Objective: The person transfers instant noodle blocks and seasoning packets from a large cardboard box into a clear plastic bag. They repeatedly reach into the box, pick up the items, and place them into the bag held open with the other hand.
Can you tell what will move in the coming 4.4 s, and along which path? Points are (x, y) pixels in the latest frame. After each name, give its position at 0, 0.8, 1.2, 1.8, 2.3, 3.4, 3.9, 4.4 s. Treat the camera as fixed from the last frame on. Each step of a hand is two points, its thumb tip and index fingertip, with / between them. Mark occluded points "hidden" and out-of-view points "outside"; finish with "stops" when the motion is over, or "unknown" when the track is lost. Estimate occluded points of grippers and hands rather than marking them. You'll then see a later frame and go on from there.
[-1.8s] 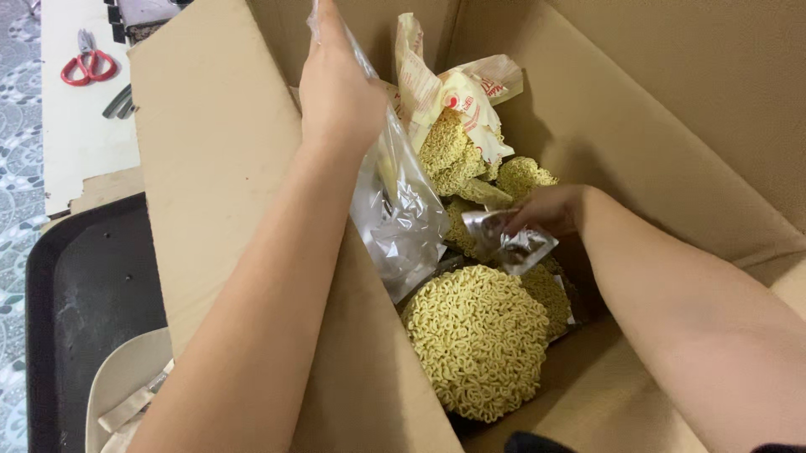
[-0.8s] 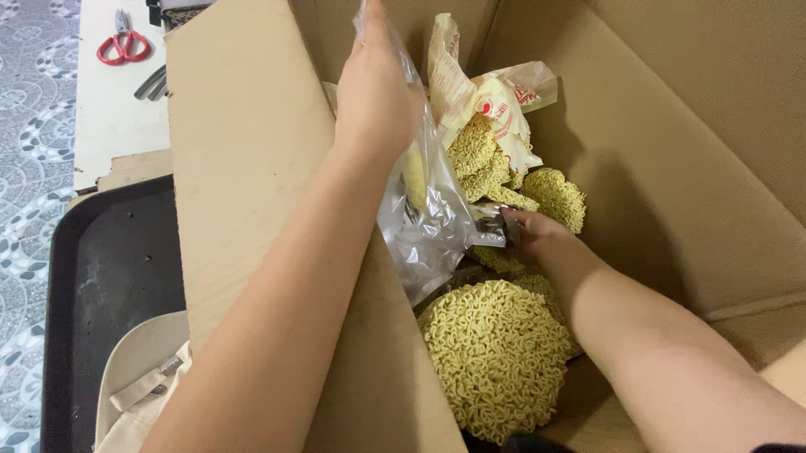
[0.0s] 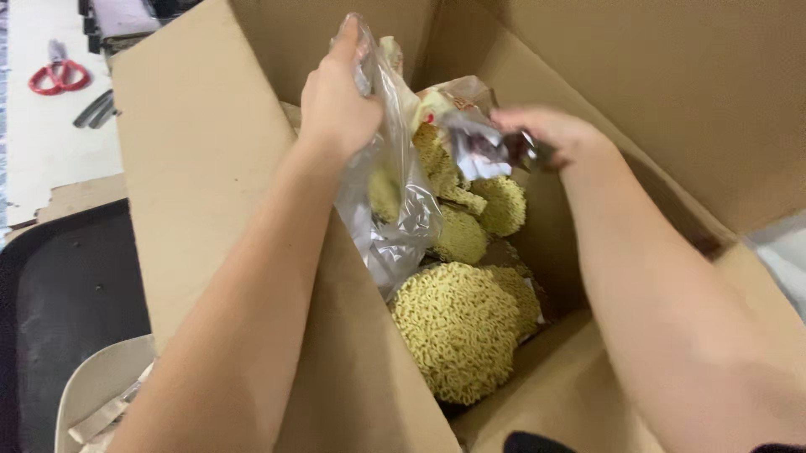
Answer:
clear plastic bag: (388, 195) (389, 203) (399, 195) (390, 216) (388, 215) (392, 214) (385, 212) (387, 207)
silver seasoning packets: (489, 147) (384, 153) hidden hidden hidden hidden hidden hidden
silver seasoning packet: (534, 308) (534, 308) (534, 308) (536, 310) (537, 310) (510, 196) (370, 148) hidden
left hand: (373, 93)/(348, 6) (392, 90)/(393, 22) (366, 80)/(347, 25) (366, 132)/(345, 79) (369, 130)/(349, 75) (368, 119)/(350, 64) (359, 101)/(343, 43) (342, 74)/(324, 34)
right hand: (494, 118)/(491, 132) (389, 123)/(389, 105) (468, 151)/(459, 165) (505, 280)/(509, 293) (492, 277)/(496, 291) (505, 181)/(508, 188) (380, 145)/(380, 131) (457, 222)/(446, 216)

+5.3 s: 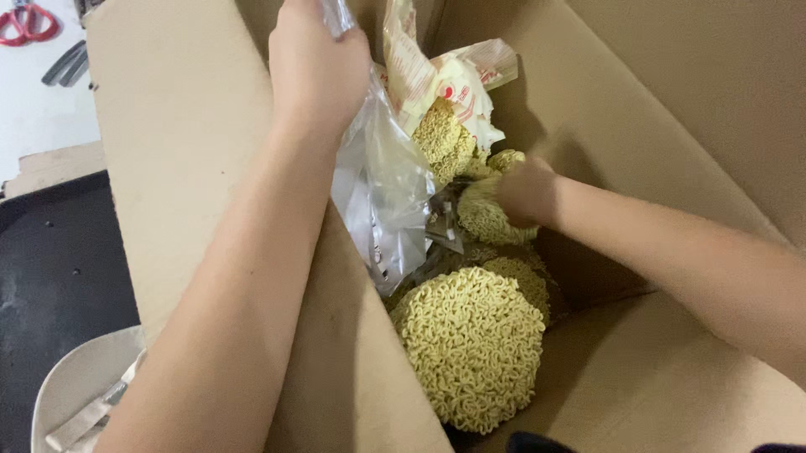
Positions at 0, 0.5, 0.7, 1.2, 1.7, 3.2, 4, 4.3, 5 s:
clear plastic bag: (382, 189) (384, 192) (382, 192) (384, 192) (386, 200) (379, 206) (383, 200) stops
silver seasoning packets: hidden hidden hidden (436, 290) (441, 293) (508, 165) (385, 140) (398, 182) (418, 190)
round instant noodle block: (494, 211) (517, 222) stops
left hand: (346, 29)/outside (349, 49)/outside (351, 56)/outside (350, 57)/outside (354, 56)/outside (385, 37)/outside (374, 23)/(381, 11) (374, 30)/(374, 9) (373, 45)/(365, 17)
right hand: (523, 229)/(520, 216) (439, 277)/(422, 197) (442, 284)/(425, 205) (416, 281)/(407, 253) (410, 262)/(406, 248) (513, 167)/(484, 153) (387, 127)/(382, 109) (438, 154)/(420, 154) (410, 190)/(404, 174)

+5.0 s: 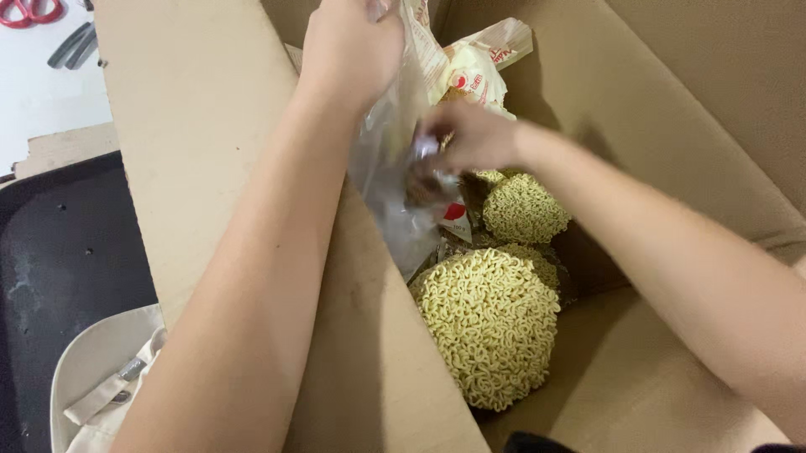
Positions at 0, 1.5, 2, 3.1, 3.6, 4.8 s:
clear plastic bag: (393, 176) hidden (412, 176) (412, 166) (408, 167) (418, 144)
handful of silver seasoning packets: hidden (451, 273) (458, 271) (490, 237) (510, 94) (403, 190)
right hand: (420, 170)/(414, 154) (474, 300)/(442, 285) (476, 305)/(447, 293) (500, 244)/(481, 242) (512, 89)/(502, 85) (403, 171)/(398, 137)

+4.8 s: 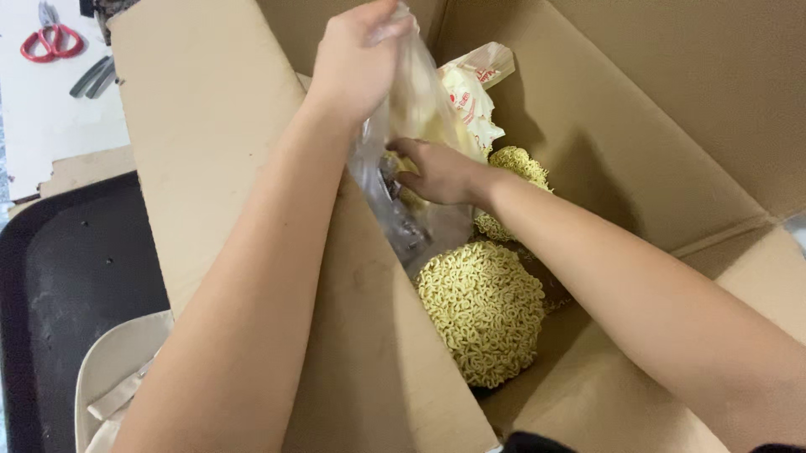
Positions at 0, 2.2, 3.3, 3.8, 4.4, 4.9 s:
clear plastic bag: (409, 157) outside outside outside (64, 424) (132, 410)
beige cap: (120, 384) (120, 384) (120, 384) (203, 259) (135, 238) (135, 238)
right hand: (397, 183)/(391, 152) outside (38, 323)/(79, 317) (200, 320)/(182, 276) (169, 260)/(163, 257) (248, 313)/(261, 298)

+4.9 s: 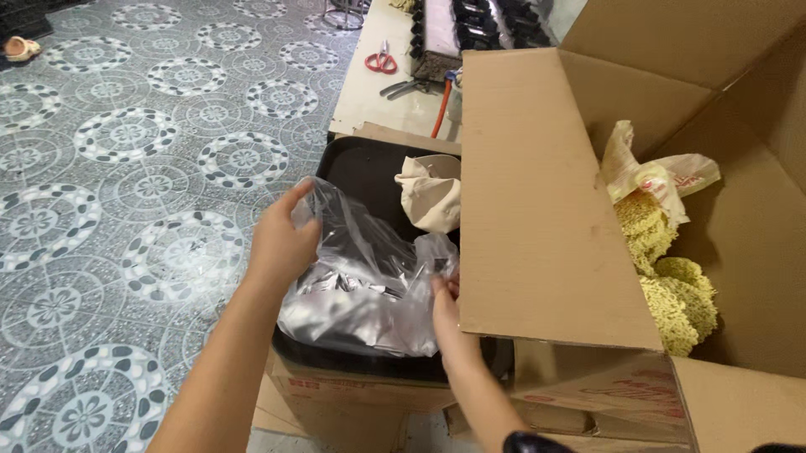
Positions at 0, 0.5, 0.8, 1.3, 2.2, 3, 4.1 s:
clear plastic bag: (363, 283) (365, 283) (362, 290) (389, 254) stops
torn cream noodle wrapper: (652, 176) (652, 176) (652, 176) (652, 176) (652, 184) (624, 181) (602, 242)
cream and red noodle packet: hidden hidden hidden hidden (611, 286) (611, 286) (595, 295)
left hand: (313, 224)/(313, 183) (311, 277)/(326, 245) (283, 275)/(285, 225) (491, 200)/(497, 176) (601, 212)/(592, 197) (619, 236)/(622, 158) (582, 227)/(585, 214)
right hand: (438, 275)/(442, 274) (388, 295)/(380, 284) (410, 332)/(421, 273) (460, 282)/(450, 267) (621, 215)/(693, 168) (622, 198)/(625, 197) (578, 351)/(562, 307)

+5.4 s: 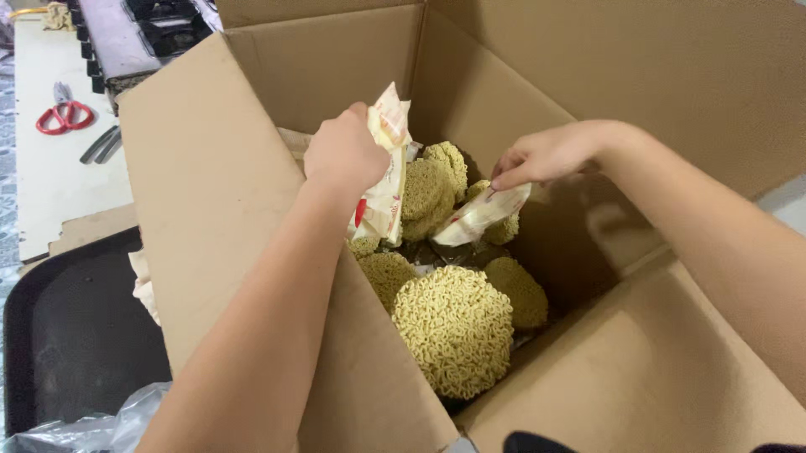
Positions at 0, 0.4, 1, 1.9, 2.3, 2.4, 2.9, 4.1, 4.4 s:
torn cream noodle wrapper: (384, 170) (383, 173) (389, 201) (383, 214) (381, 209) stops
cream and red noodle packet: (484, 214) (483, 224) (463, 219) (454, 166) (445, 171) (440, 174) (434, 174) (442, 234) (446, 236)
left hand: (368, 153)/(363, 126) (411, 160)/(366, 140) (388, 136)/(372, 133) (429, 153)/(420, 137) (421, 152)/(414, 137) (411, 150)/(405, 142) (407, 129)/(397, 130) (388, 165)/(387, 158) (388, 167)/(387, 159)
right hand: (499, 182)/(501, 183) (503, 225)/(487, 197) (492, 203)/(483, 184) (481, 118)/(480, 111) (459, 127)/(459, 120) (454, 134)/(456, 126) (432, 141)/(429, 125) (476, 240)/(482, 209) (484, 211)/(487, 212)

